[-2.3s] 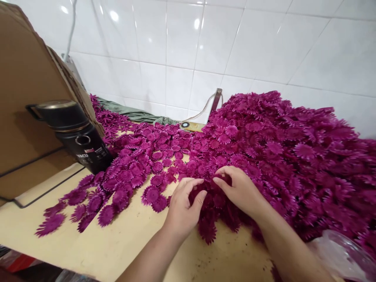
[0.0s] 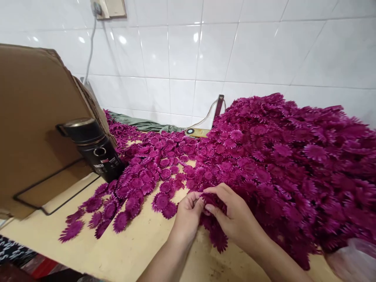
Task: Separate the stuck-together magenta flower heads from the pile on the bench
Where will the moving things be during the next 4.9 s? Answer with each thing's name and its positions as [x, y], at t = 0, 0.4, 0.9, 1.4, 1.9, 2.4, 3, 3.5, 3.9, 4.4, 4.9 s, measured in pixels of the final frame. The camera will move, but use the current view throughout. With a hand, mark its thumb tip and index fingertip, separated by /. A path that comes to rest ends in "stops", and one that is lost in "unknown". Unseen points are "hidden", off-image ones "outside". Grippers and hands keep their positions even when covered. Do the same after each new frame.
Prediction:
stack of magenta flower heads: [208, 202] [206, 195] [207, 200] [211, 201] [212, 203] [212, 200] [215, 200] [212, 204] [217, 205] [211, 203] [217, 203]
left hand: [213, 196]/[208, 204] [215, 193]/[207, 198] [207, 189]/[203, 203] [215, 198]/[211, 204] [215, 194]/[210, 205] [217, 194]/[211, 204] [222, 201]/[216, 205] [218, 196]/[212, 208] [218, 201]/[221, 201] [216, 201]/[215, 202] [218, 195]/[207, 210]
right hand: [211, 202]/[203, 195] [223, 174]/[216, 175] [205, 199]/[202, 193] [249, 168]/[249, 153] [213, 198]/[207, 195] [224, 187]/[219, 176] [226, 171]/[228, 174] [242, 171]/[246, 178] [216, 189]/[231, 203] [227, 186]/[240, 202] [213, 205]/[210, 197]

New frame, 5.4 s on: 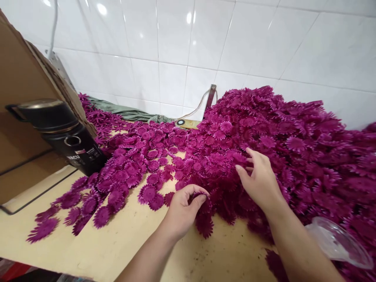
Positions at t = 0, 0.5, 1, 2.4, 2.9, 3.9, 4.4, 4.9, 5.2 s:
left hand: [205, 196]/[208, 196] [207, 187]/[203, 198] [204, 185]/[195, 199] [203, 187]/[196, 199] [201, 183]/[194, 201] [201, 181]/[197, 202] [210, 193]/[204, 199] [213, 193]/[203, 205] [204, 190]/[196, 204]
right hand: [239, 162]/[242, 149] [203, 196]/[195, 190] [234, 169]/[235, 153] [241, 162]/[239, 163] [199, 194]/[198, 198] [202, 191]/[198, 189] [237, 168]/[243, 154] [214, 183]/[212, 189] [246, 160]/[247, 171]

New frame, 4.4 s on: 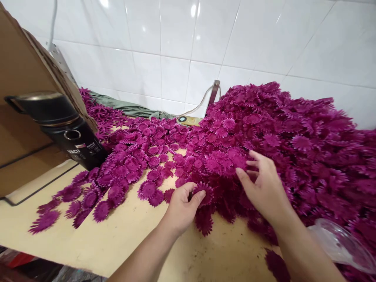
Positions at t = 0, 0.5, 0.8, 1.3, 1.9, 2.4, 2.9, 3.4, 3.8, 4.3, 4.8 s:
stack of magenta flower heads: [203, 193] [207, 193] [199, 191] [205, 190] [209, 195] [210, 194] [207, 191] [203, 196] stops
left hand: [210, 190]/[204, 196] [214, 191]/[203, 202] [205, 188]/[196, 201] [209, 190]/[203, 200] [212, 195]/[216, 198] [212, 192]/[215, 196] [207, 189]/[210, 188] [205, 182]/[197, 201] [210, 191]/[210, 193] [204, 181]/[199, 198] [205, 186]/[196, 201]
right hand: [239, 166]/[245, 152] [214, 181]/[213, 187] [249, 158]/[250, 170] [226, 177]/[228, 181] [207, 186]/[217, 201] [232, 178]/[248, 193] [248, 172]/[254, 164] [200, 197]/[199, 199] [249, 164]/[254, 151] [203, 195]/[199, 196] [247, 169]/[253, 155]

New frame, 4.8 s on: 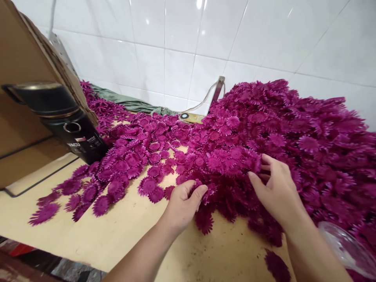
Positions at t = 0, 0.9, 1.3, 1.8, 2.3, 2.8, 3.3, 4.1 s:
left hand: [207, 184]/[198, 200] [209, 185]/[197, 201] [210, 189]/[202, 205] [210, 183]/[195, 199] [211, 190]/[205, 202] [211, 185]/[198, 202] [210, 192]/[199, 202] [210, 189]/[204, 195]
right hand: [251, 169]/[258, 154] [211, 191]/[206, 190] [249, 167]/[251, 173] [206, 196]/[204, 192] [258, 165]/[255, 163] [204, 200]/[203, 199] [207, 191]/[207, 192] [232, 182]/[229, 178]

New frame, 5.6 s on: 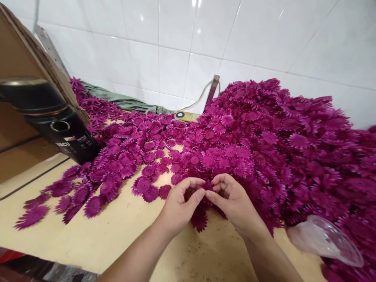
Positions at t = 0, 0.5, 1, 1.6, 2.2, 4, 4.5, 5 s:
stack of magenta flower heads: [205, 190] [206, 193] [199, 195] [223, 202] [224, 200] hidden hidden hidden
left hand: [203, 190]/[205, 184] [209, 193]/[209, 184] [186, 175]/[184, 183] [215, 201]/[215, 197] [216, 206]/[220, 197] [215, 164]/[220, 158] [140, 186]/[144, 179] [132, 179]/[136, 178]
right hand: [206, 190]/[213, 184] [207, 184]/[218, 191] [197, 199]/[205, 194] [220, 208]/[220, 190] [221, 202]/[227, 198] unknown

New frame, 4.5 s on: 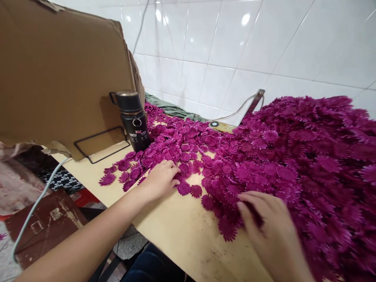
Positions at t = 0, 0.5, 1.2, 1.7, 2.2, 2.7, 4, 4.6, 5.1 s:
small clump of magenta flower heads: [208, 202] [201, 201] [192, 199] [225, 202] [239, 207] [244, 203] [285, 218] [288, 228] [288, 224]
left hand: [178, 178]/[180, 174] [172, 171]/[175, 171] [172, 165]/[176, 157] [229, 204]/[226, 211] [235, 199]/[227, 211] [242, 198]/[237, 199] [252, 190]/[257, 187] [255, 174]/[255, 179] [290, 230]/[296, 230]
right hand: [241, 205]/[238, 198] [176, 186]/[178, 181] [198, 199]/[193, 198] [230, 197]/[228, 200] [236, 207]/[231, 198] [249, 200]/[246, 208] [283, 213]/[273, 210] [281, 224]/[275, 226] [294, 215]/[292, 237]

